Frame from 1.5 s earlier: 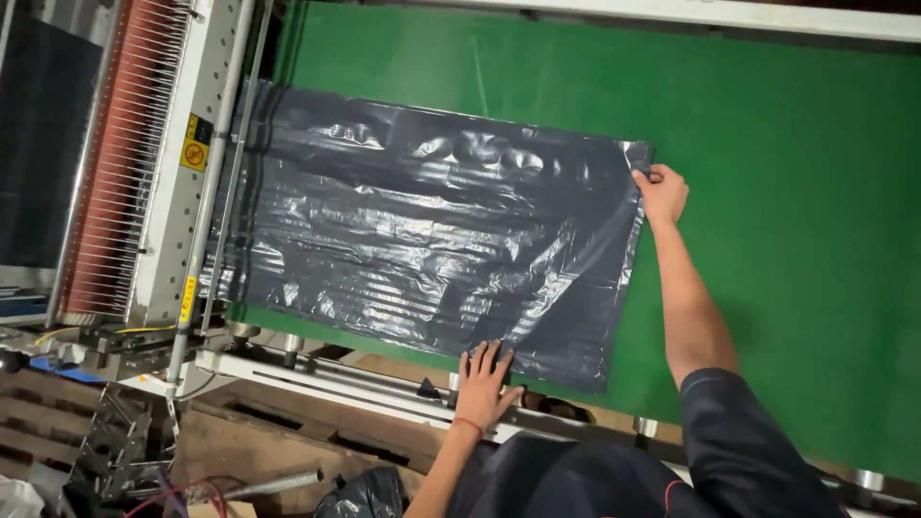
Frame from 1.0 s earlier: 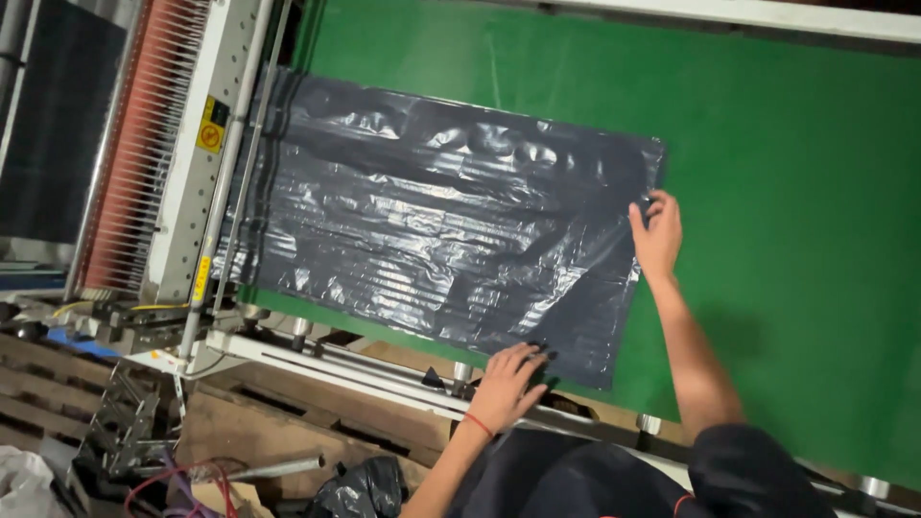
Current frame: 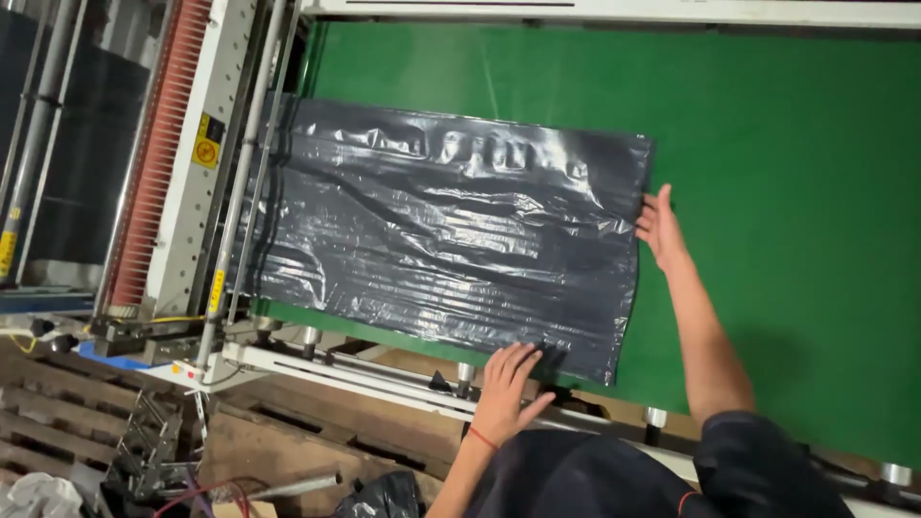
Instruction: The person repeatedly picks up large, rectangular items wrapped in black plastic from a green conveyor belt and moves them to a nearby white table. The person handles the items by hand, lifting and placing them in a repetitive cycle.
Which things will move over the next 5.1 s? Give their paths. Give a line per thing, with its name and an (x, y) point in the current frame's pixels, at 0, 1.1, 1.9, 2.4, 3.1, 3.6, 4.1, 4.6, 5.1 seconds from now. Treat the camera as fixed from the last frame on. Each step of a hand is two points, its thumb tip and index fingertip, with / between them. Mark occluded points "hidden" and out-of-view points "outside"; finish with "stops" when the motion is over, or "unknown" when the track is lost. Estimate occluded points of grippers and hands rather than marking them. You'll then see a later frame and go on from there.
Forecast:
stack of black plastic bags: (443, 230) (443, 230) (443, 230) (441, 218) (443, 212) (447, 210) (444, 216) (442, 215) (450, 216)
left hand: (554, 393)/(539, 353) (550, 368)/(543, 336) (551, 387)/(551, 363) (531, 356)/(524, 326) (524, 340)/(521, 338) (524, 348)/(519, 343) (544, 376)/(544, 358) (543, 362)/(536, 327) (535, 365)/(527, 334)
right hand: (665, 189)/(637, 192) (653, 240)/(663, 231) (646, 202)/(616, 210) (647, 157)/(645, 169) (634, 166)/(643, 168) (632, 156)/(645, 158) (614, 173)/(611, 178) (653, 154)/(639, 163) (629, 160)/(645, 153)

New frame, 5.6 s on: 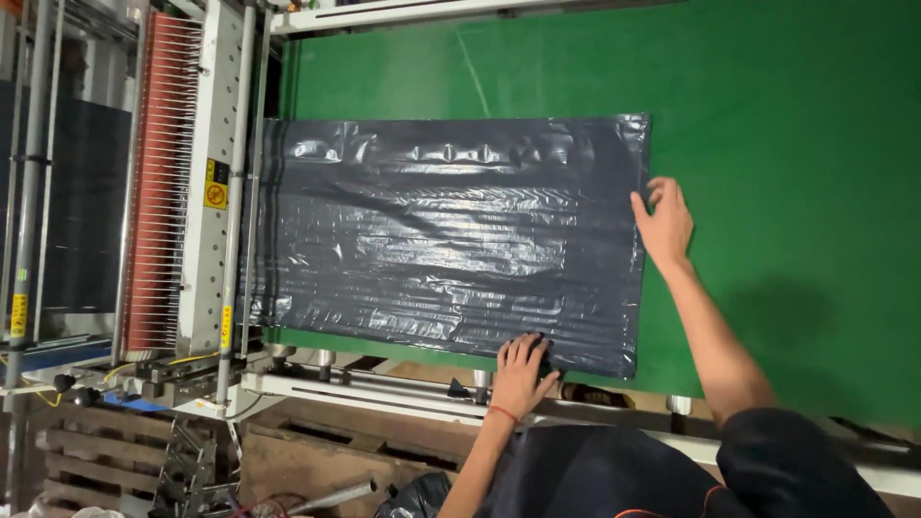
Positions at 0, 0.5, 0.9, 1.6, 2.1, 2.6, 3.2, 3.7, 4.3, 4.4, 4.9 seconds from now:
stack of black plastic bags: (449, 237) (449, 237) (449, 237) (434, 241) (437, 243) (437, 243) (437, 243) (447, 233) (821, 278) outside outside
left hand: (558, 374)/(546, 344) (561, 388)/(557, 363) (572, 413)/(559, 381) (543, 385)/(527, 352) (544, 385)/(531, 354) (550, 391)/(543, 368) (546, 394)/(542, 379) (519, 372)/(523, 366) (748, 337)/(738, 338) (824, 312)/(811, 313) outside
right hand: (633, 195)/(652, 186) (630, 217)/(627, 217) (642, 171)/(618, 180) (633, 163)/(644, 157) (635, 217)/(650, 208) (633, 232)/(632, 230) (664, 264)/(679, 259) (656, 333)/(698, 342) outside outside outside

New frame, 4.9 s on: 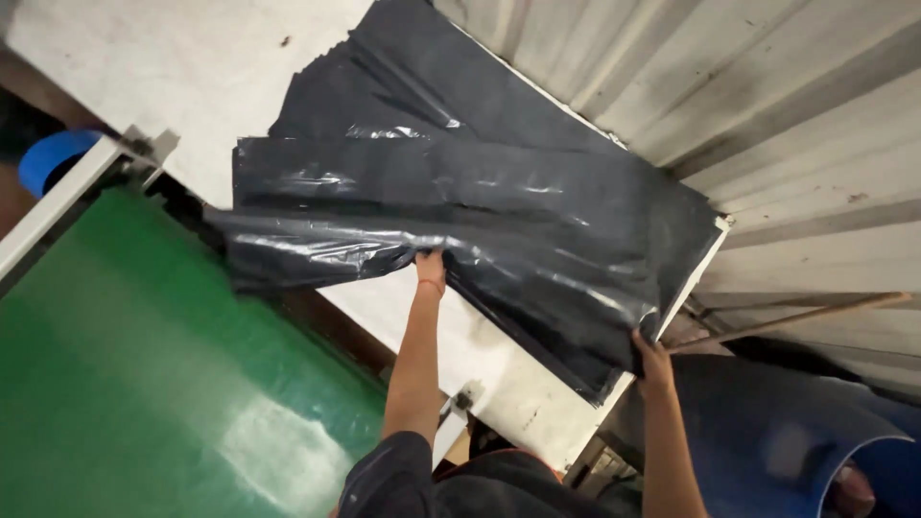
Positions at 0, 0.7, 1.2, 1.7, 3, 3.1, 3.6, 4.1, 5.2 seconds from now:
stack of black plastic bags: (446, 219) (477, 200) (494, 240) (498, 229) hidden hidden hidden hidden hidden
left hand: (445, 235)/(435, 236) (391, 262)/(386, 256) (435, 284)/(425, 280) (384, 255)/(378, 259) outside outside outside outside outside
right hand: (630, 323)/(636, 323) (658, 177)/(665, 174) (677, 252)/(735, 251) (489, 167)/(510, 170) outside outside outside outside outside

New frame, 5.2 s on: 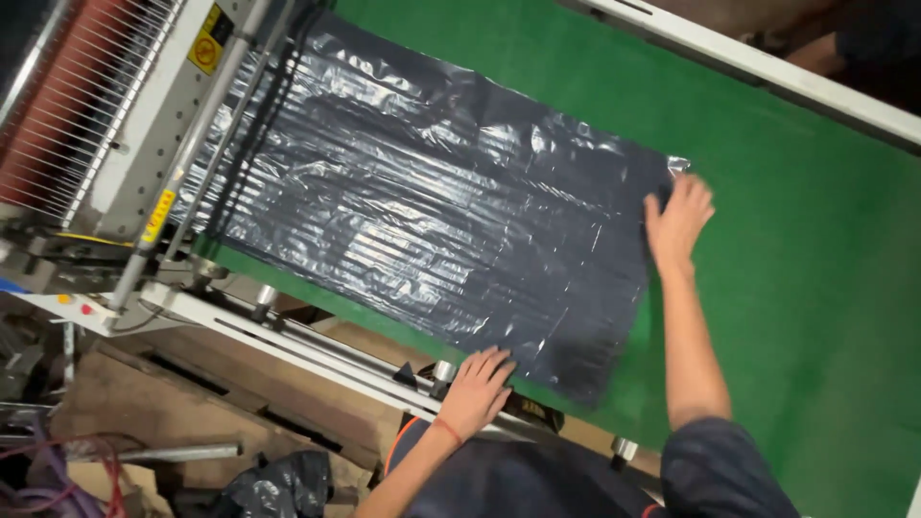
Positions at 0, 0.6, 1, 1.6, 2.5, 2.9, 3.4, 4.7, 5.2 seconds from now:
stack of black plastic bags: (439, 209) (439, 209) (439, 209) (439, 209) (442, 207) (462, 209) stops
left hand: (510, 390)/(513, 365) (517, 405)/(508, 369) (546, 478)/(545, 458) (513, 415)/(514, 404) (508, 394)/(513, 367) (508, 399)/(509, 370) (550, 453)/(540, 448) (583, 467)/(586, 398) (606, 446)/(610, 439)
right hand: (650, 200)/(673, 178) (575, 383)/(581, 365) (627, 339)/(606, 329) (636, 324)/(633, 319) (665, 205)/(680, 204) (675, 208)/(691, 210) (702, 249)/(653, 250) (581, 401)/(583, 380) (546, 421)/(551, 409)

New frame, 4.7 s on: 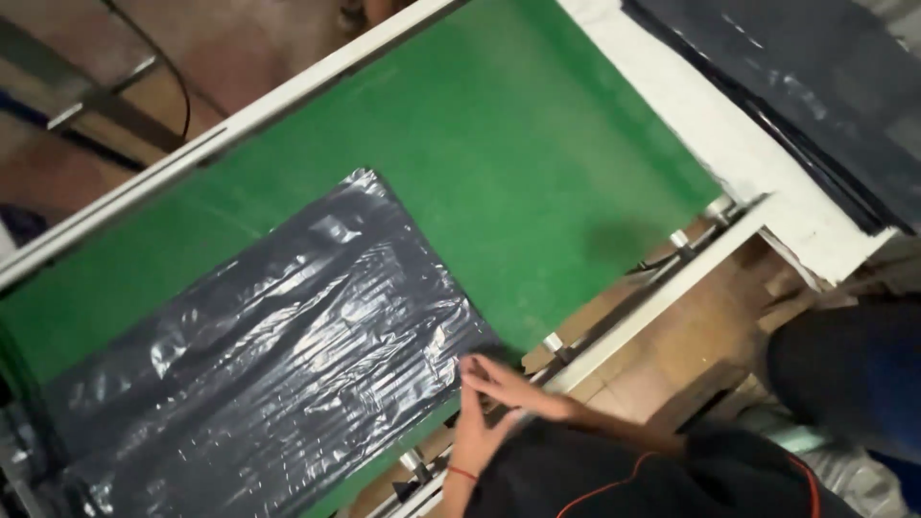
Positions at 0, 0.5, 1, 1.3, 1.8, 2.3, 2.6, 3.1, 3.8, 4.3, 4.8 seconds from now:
stack of black plastic bags: (259, 367) (259, 367) (259, 367) (253, 391) (266, 384) (251, 415) (251, 415) (251, 415) (280, 388) (269, 405) (269, 405)
left hand: (512, 407)/(470, 368) (490, 391)/(492, 380) (478, 429)/(477, 419) (444, 411)/(423, 394) (445, 417)/(421, 402) (488, 416)/(478, 399) (494, 422)/(475, 402) (482, 446)/(475, 434) (453, 426)/(421, 407) (447, 426)/(419, 407) (450, 439)/(429, 420)
right hand: (464, 377)/(456, 360) (474, 407)/(474, 393) (427, 220)/(425, 233) (388, 214)/(396, 222) (381, 204)/(386, 199) (442, 388)/(438, 391) (457, 393)/(469, 394) (412, 197)/(399, 223) (371, 199)/(377, 186) (453, 245)/(459, 226) (479, 293)/(481, 279)

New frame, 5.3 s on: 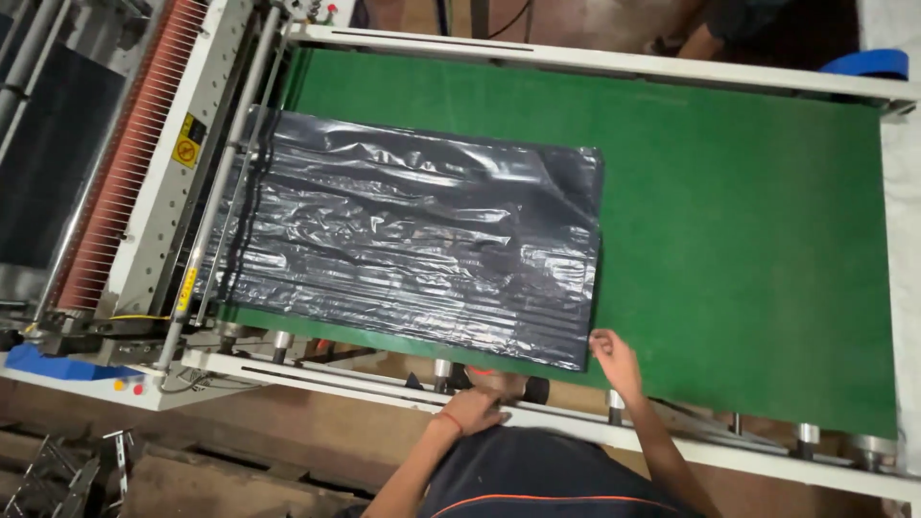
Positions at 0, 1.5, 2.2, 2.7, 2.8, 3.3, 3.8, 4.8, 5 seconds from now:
left hand: (507, 417)/(504, 399) (427, 446)/(425, 443) (426, 453)/(421, 449) (433, 441)/(430, 436) stops
right hand: (592, 340)/(591, 337) (601, 405)/(604, 407) (604, 403)/(609, 400) stops

